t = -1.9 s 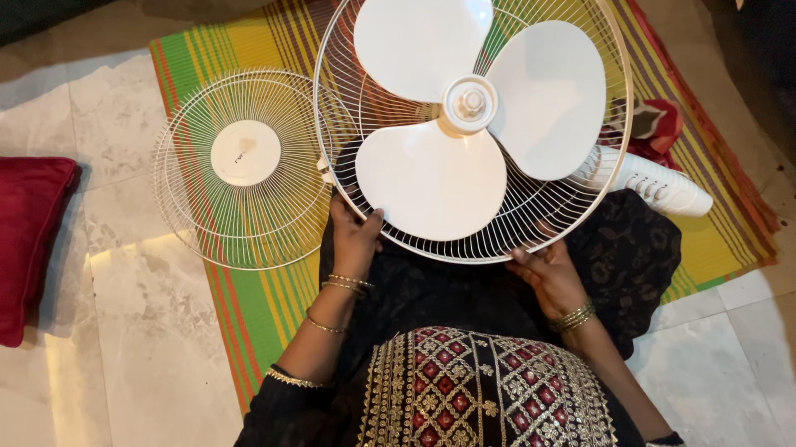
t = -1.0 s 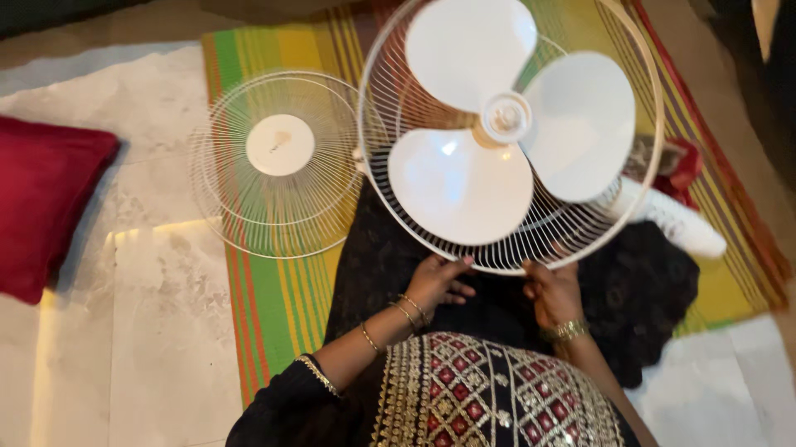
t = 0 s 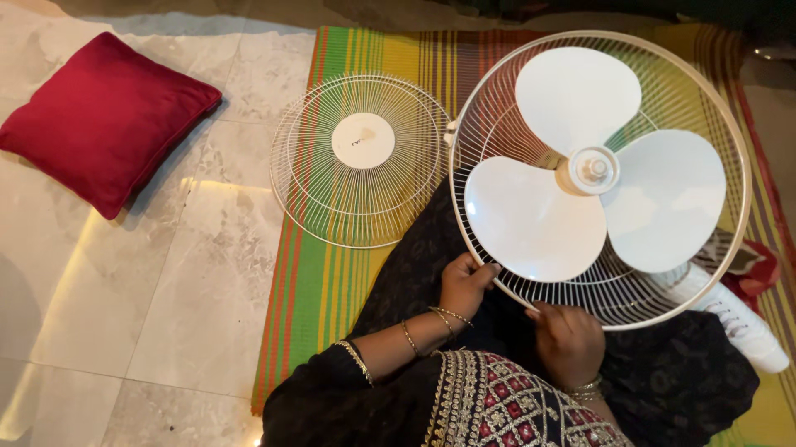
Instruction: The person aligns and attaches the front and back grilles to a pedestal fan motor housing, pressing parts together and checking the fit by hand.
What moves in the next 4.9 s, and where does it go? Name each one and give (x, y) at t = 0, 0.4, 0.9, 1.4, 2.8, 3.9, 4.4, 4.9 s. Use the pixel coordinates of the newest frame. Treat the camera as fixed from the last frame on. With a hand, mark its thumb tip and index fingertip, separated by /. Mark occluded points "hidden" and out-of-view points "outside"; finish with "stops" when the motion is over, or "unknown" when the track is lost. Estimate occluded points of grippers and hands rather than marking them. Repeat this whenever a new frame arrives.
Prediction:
white fan with blades and rear grille: (593, 170) (597, 173) (597, 176) (594, 184) (586, 188) (581, 194) (558, 200) (563, 198)
left hand: (497, 265)/(494, 270) (474, 234)/(464, 239) (461, 204)/(453, 208) (455, 213)/(446, 213) (468, 122)/(457, 121) (517, 70)/(492, 74) (445, 117)/(437, 127) (427, 187)/(411, 190)
right hand: (531, 312)/(540, 307) (505, 301)/(516, 300) (499, 306)/(511, 305) (494, 313)/(504, 311) (487, 318)/(496, 316) (648, 309)/(692, 307) (707, 264)/(719, 253) (699, 281)/(701, 280)

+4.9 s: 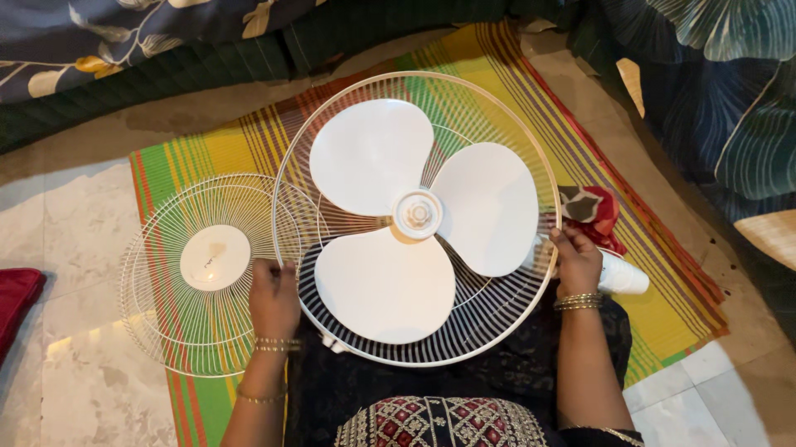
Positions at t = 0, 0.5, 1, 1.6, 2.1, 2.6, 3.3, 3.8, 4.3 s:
white fan with blades and rear grille: (418, 215) (420, 212) (421, 203) (420, 206) (417, 190) (425, 196) (432, 205) (448, 197) (448, 196)
white front grille with logo cap: (215, 258) (215, 258) (215, 258) (215, 258) (215, 258) (215, 258) (215, 258) (220, 243) (181, 214)
left hand: (290, 261)/(278, 269) (332, 315)/(324, 339) (294, 252)/(292, 260) (282, 235)/(273, 233) (396, 342)/(396, 369) (241, 285)/(248, 283) (189, 302)/(123, 324) (151, 315)/(153, 339) (66, 349)/(108, 352)
right hand: (554, 232)/(557, 229) (556, 233)/(560, 231) (562, 242)/(562, 236) (548, 263)/(552, 243) (559, 236)/(556, 221) (556, 244)/(557, 232) (546, 254)/(549, 237) (556, 252)/(559, 236) (554, 248)/(557, 235)

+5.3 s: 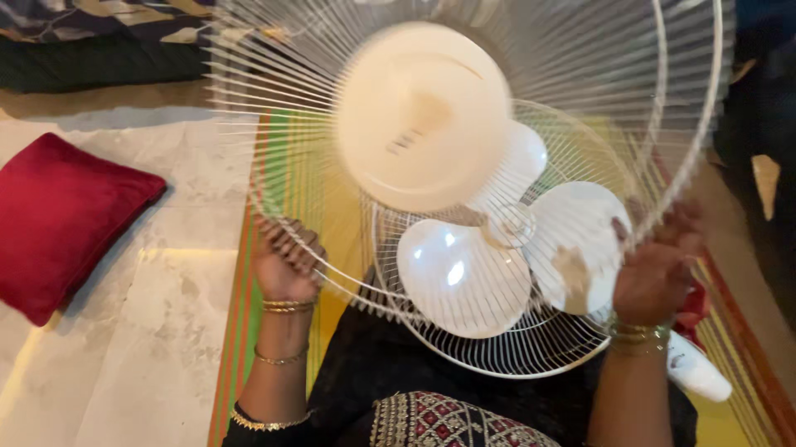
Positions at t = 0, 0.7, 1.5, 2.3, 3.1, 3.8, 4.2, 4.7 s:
white fan with blades and rear grille: (510, 226) (501, 221) (507, 221) (508, 223) (505, 234) (531, 218) (510, 214) (505, 216)
white front grille with logo cap: (423, 118) (520, 207) (522, 208) (523, 208) (525, 225) (550, 202) (528, 197) (520, 198)
left hand: (255, 213)/(272, 241) (339, 221)/(350, 245) (355, 218)/(357, 224) (356, 219)/(357, 207) (363, 249)/(361, 238) (412, 297)/(406, 295) (398, 300)/(391, 281) (376, 166)/(360, 154)
right hand: (688, 267)/(683, 211) (645, 261)/(653, 241) (669, 255)/(666, 243) (675, 256)/(647, 244) (667, 252)/(649, 249) (644, 261)/(650, 246) (664, 251)/(636, 234) (650, 253)/(632, 237)

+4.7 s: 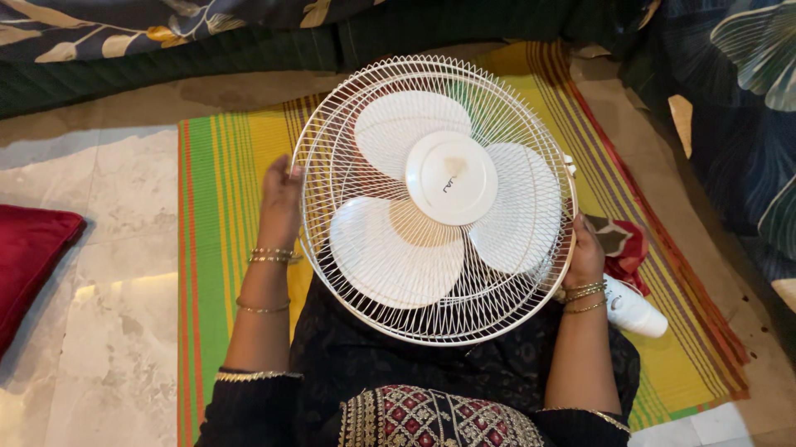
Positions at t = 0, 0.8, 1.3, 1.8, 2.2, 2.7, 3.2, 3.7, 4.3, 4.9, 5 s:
white fan with blades and rear grille: (442, 199) (442, 209) (441, 213) (441, 215) (443, 214) (440, 210) (441, 208) (442, 203) (436, 202) (431, 211) (431, 211)
white front grille with logo cap: (451, 179) (447, 197) (444, 213) (448, 210) (452, 210) (448, 200) (452, 204) (449, 193) (438, 186) (436, 195) (437, 195)
left hand: (301, 165)/(284, 155) (305, 188)/(300, 167) (301, 201)/(293, 177) (303, 199)/(297, 177) (303, 201)/(296, 168) (302, 197)/(298, 166) (305, 209)/(295, 171) (302, 203)/(292, 170) (296, 199)/(296, 164) (379, 199)/(388, 167) (444, 202)/(450, 166)
right hand: (581, 215)/(564, 202) (577, 177)/(563, 175) (573, 190)/(572, 187) (606, 181)/(594, 191) (610, 184)/(578, 184) (600, 188)/(575, 190) (604, 183)/(555, 182) (601, 191)/(561, 183) (611, 201)/(562, 175) (597, 202)/(558, 182) (598, 203)/(557, 182)

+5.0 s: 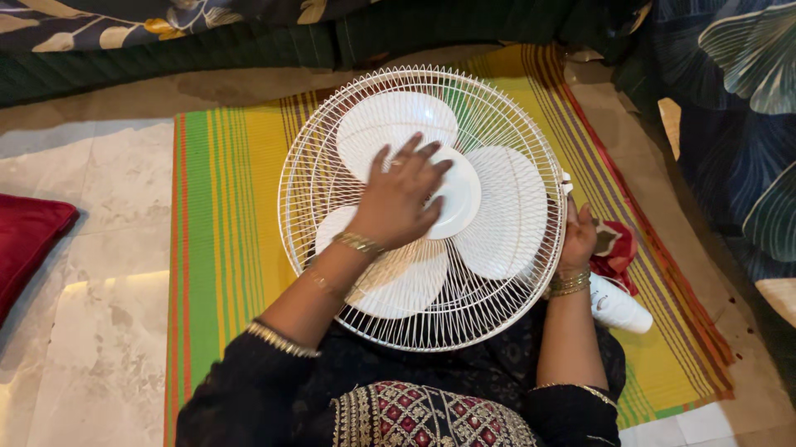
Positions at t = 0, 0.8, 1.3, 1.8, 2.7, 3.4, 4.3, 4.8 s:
white fan with blades and rear grille: (428, 209) (421, 218) (415, 222) (427, 211) (430, 215) (436, 219) (457, 215) (468, 221)
white front grille with logo cap: (434, 192) (419, 205) (414, 210) (429, 194) (431, 199) (441, 206) (473, 204) (488, 211)
left hand: (441, 199)/(447, 163) (562, 171)/(548, 144) (522, 130)/(506, 112) (315, 174)/(273, 169) (312, 180)/(281, 171) (327, 195)/(288, 183) (301, 185)/(326, 193) (309, 194)/(343, 196)
right hand: (591, 203)/(552, 183) (588, 206)/(552, 189) (583, 207)/(548, 191) (573, 196)/(554, 184) (601, 205)/(561, 198) (598, 202)/(572, 200) (600, 202)/(584, 187) (612, 210)/(594, 204)

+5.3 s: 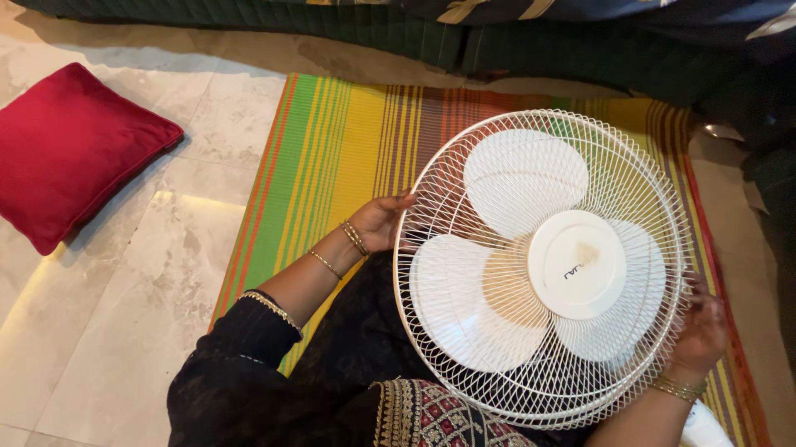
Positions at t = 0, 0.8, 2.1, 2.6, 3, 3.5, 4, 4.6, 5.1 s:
white fan with blades and rear grille: (550, 267) (556, 263) (540, 239) (526, 237) (526, 236) (511, 243) (509, 245) stops
white front grille with logo cap: (577, 264) (580, 256) (568, 221) (546, 218) (539, 216) (522, 229) (517, 235) (516, 235) (507, 240)
left hand: (412, 195)/(421, 198) (418, 199)/(434, 185) (498, 87)/(479, 102) (520, 84)/(500, 103) (514, 85)/(497, 102) (569, 90)/(544, 90) (565, 107)/(531, 102) (552, 110)/(546, 105) (552, 93)/(517, 105)
right hand: (713, 304)/(692, 300) (685, 280)/(697, 265) (689, 300)/(671, 278) (674, 295)/(666, 278) (679, 295)/(674, 276) (663, 293)/(678, 279) (664, 291)/(673, 280) stops

